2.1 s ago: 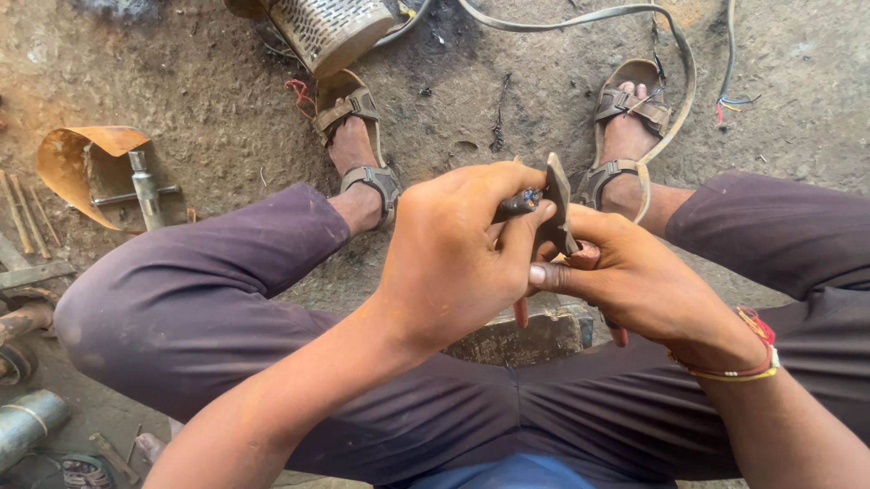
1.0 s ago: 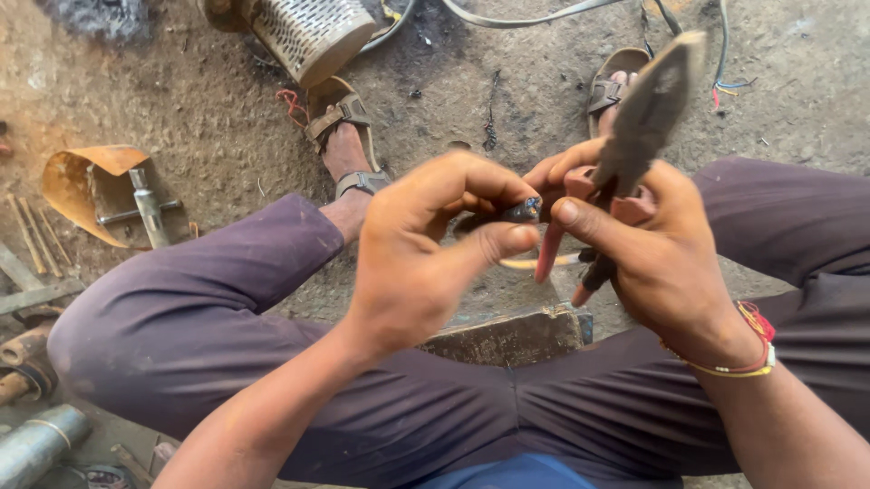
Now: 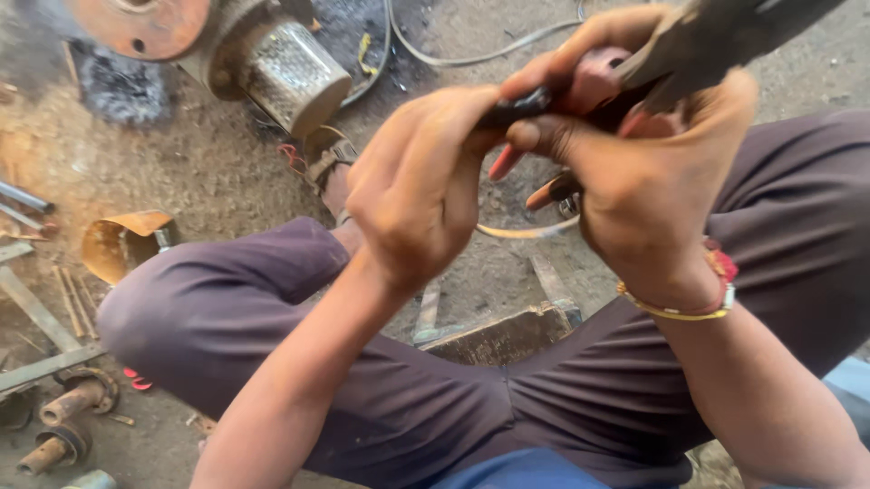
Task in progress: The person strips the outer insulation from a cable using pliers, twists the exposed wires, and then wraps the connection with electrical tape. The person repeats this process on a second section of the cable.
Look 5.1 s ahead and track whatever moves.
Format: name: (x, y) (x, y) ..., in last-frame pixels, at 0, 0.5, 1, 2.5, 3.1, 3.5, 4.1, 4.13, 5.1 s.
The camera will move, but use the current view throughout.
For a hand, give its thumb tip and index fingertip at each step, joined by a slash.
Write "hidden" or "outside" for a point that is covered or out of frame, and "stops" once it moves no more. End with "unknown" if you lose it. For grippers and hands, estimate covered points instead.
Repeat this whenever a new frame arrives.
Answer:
red-handled pliers: (666, 75) outside (608, 143) (509, 247) (500, 248) (508, 283) (510, 285) (509, 284) (483, 213)
flat grey cable with black taped end: (523, 234) (563, 290) (516, 222) (560, 121) (567, 111) (563, 89) (543, 80) (540, 82) (482, 263)
left hand: (496, 106)/(491, 74) (637, 95)/(651, 114) (515, 116)/(522, 139) (470, 165)/(487, 152) (489, 183)/(497, 174) (493, 217)/(502, 208) (471, 204)/(479, 199) (465, 200)/(474, 195) (420, 146)/(423, 183)
right hand: (524, 105)/(561, 54) (689, 69)/(781, 16) (555, 183)/(554, 154) (502, 294)/(476, 297) (506, 275)/(458, 345) (495, 316)/(494, 371) (456, 345)/(480, 349) (456, 341)/(477, 345) (499, 222)/(498, 207)

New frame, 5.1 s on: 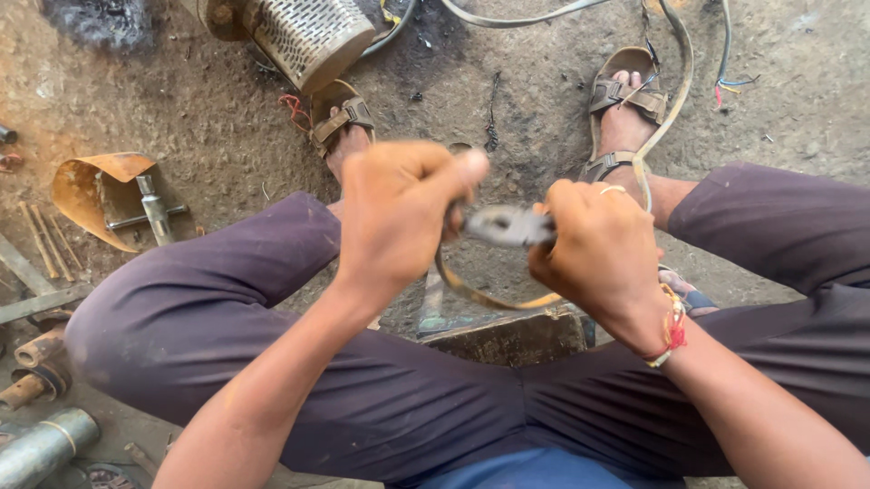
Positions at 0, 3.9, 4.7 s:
red-handled pliers: (523, 227) (414, 241) (496, 242)
flat grey cable with black taped end: (530, 303) (680, 29) (624, 110)
left hand: (474, 155)/(468, 197) (348, 155)/(337, 139) (404, 181)/(401, 149)
right hand: (540, 239)/(543, 223) (433, 271)/(434, 255) (482, 288)/(468, 265)

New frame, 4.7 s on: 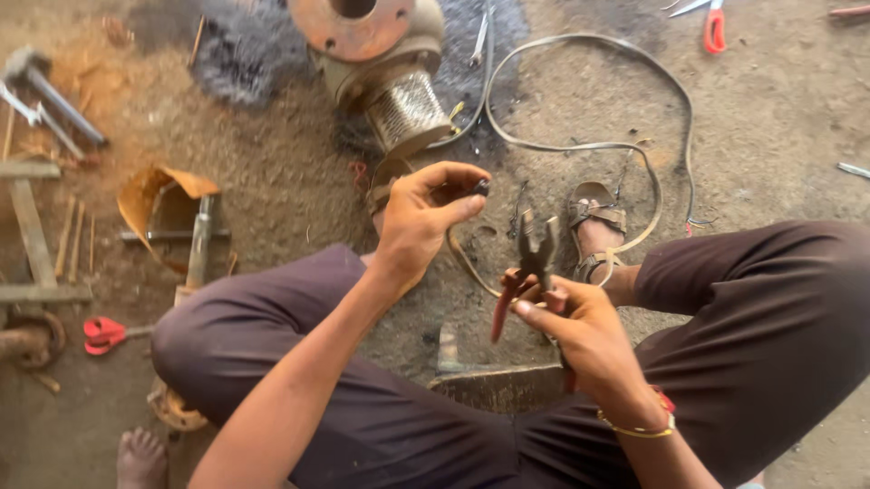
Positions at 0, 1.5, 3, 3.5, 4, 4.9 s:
red-handled pliers: (536, 272) (633, 163) (678, 212) (692, 197) (708, 180) (602, 196)
flat grey cable with black taped end: (650, 170) (561, 280) (549, 275) hidden hidden (535, 279)
left hand: (479, 202)/(482, 179) (566, 230)/(593, 249) (412, 190)/(421, 202) unknown
right hand: (518, 310)/(507, 290) (616, 200)/(607, 212) (684, 191)/(678, 183) unknown

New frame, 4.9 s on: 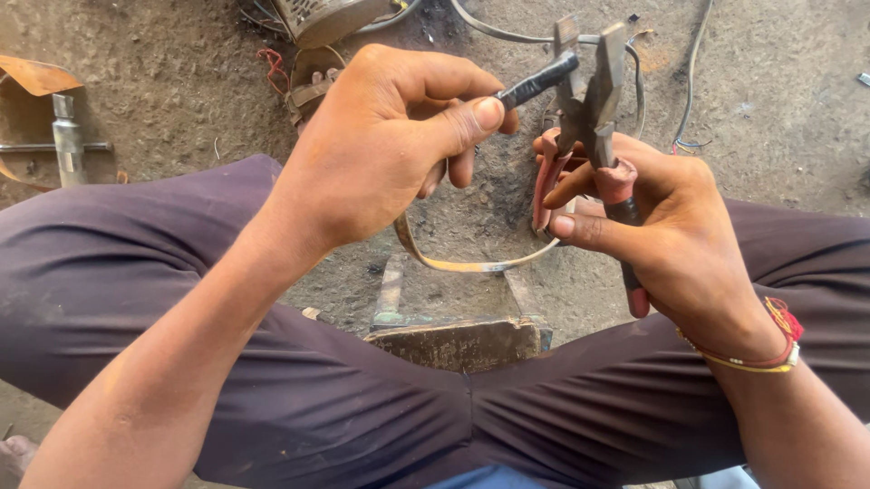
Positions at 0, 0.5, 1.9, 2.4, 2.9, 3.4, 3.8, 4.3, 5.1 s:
red-handled pliers: (591, 143) (601, 138) (669, 133) (690, 141) (655, 149) (619, 176) (634, 193) (625, 195) (629, 181)
flat grey cable with black taped end: (483, 268) (492, 249) (548, 163) (482, 167) (484, 136) (481, 131) (479, 149) (479, 191) (468, 153)
left hand: (496, 114)/(518, 116) (515, 161)/(540, 139) (539, 261)/(525, 243) (543, 247)/(524, 247) (539, 222)/(525, 191) (530, 224)/(525, 197) (514, 248)/(507, 224) (536, 275)/(536, 304) (541, 282)/(541, 235)
right hand: (551, 229)/(554, 210) (555, 218)/(553, 188) (606, 244)/(600, 203) (648, 268)/(648, 245) (622, 296)/(631, 261) (586, 301)/(592, 286) (565, 288)/(557, 249) (566, 286)/(558, 247) (586, 278)/(600, 247)

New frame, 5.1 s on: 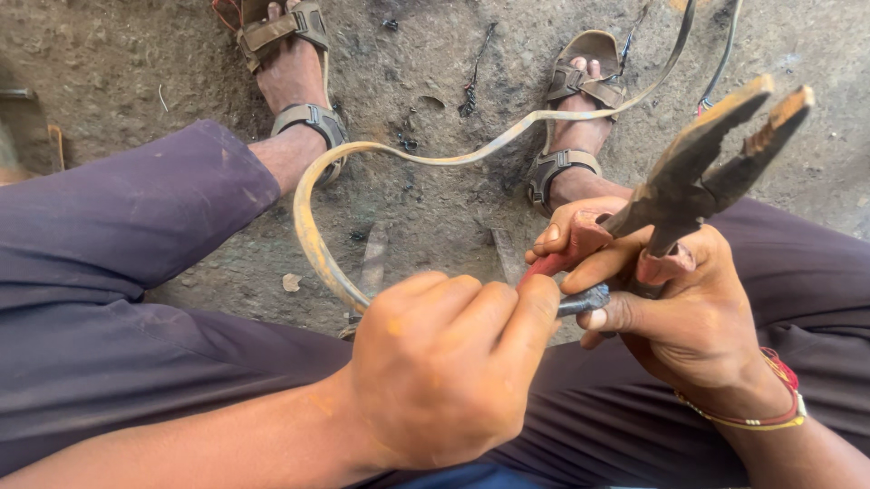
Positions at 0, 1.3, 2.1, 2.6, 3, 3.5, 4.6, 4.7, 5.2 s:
red-handled pliers: (659, 217) (639, 167) (454, 116) stops
flat grey cable with black taped end: (462, 159) (446, 184) (438, 181) (437, 177) (441, 167) (444, 183) (435, 197) (434, 194) (434, 218)
left hand: (542, 336)/(546, 281) (538, 321)/(526, 307) (508, 355)/(502, 325) (497, 364)/(474, 352) (483, 356)/(461, 347) (488, 389)/(497, 346) (470, 388)/(500, 339) (467, 374)/(488, 331) (518, 364)/(506, 383)
right hand: (592, 310)/(612, 280) (607, 276)/(591, 254) (565, 234)/(555, 213) (557, 338)/(549, 315) (543, 339)/(536, 313) (535, 314)/(534, 311) (552, 373)/(529, 347) (542, 382)/(527, 351) (547, 344)/(526, 322)

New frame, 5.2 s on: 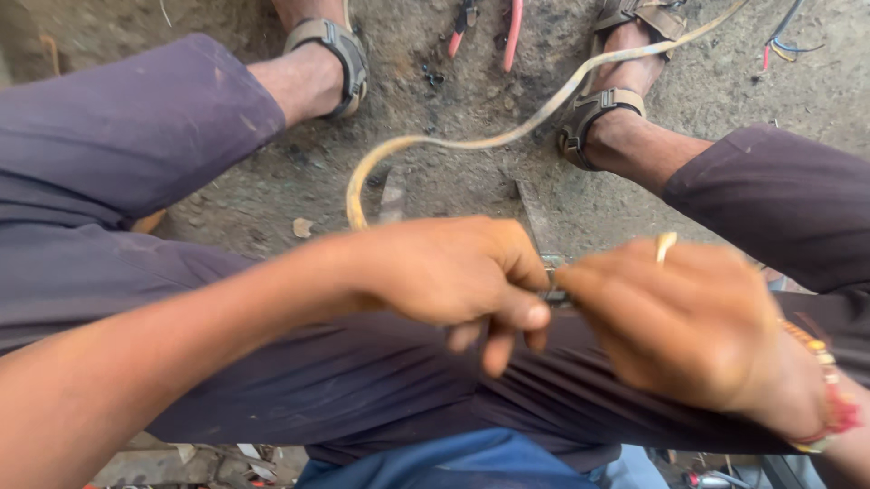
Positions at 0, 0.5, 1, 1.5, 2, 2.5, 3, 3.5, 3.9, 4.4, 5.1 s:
flat grey cable with black taped end: (462, 144) (418, 53) (417, 52) (451, 37) outside (448, 12) (448, 8) outside (444, 12) (326, 105) (328, 86)
left hand: (550, 316)/(533, 337) (527, 301)/(515, 297) (525, 297)/(513, 298) (520, 292)/(507, 284) (506, 314)/(504, 301) (507, 275)/(511, 255) (500, 277)/(497, 262) (497, 291)/(495, 276) (493, 273)/(496, 256) (497, 279)/(492, 266) (517, 301)/(510, 282)
right hand: (582, 297)/(563, 269) (604, 285)/(586, 262) (587, 304)/(571, 276) (577, 291)/(581, 269) (683, 193)/(696, 186) (593, 274)/(588, 250) (572, 282)/(568, 253) (611, 191)/(626, 181) (588, 244)/(588, 222) (569, 282)/(566, 257) (579, 235)/(585, 228)

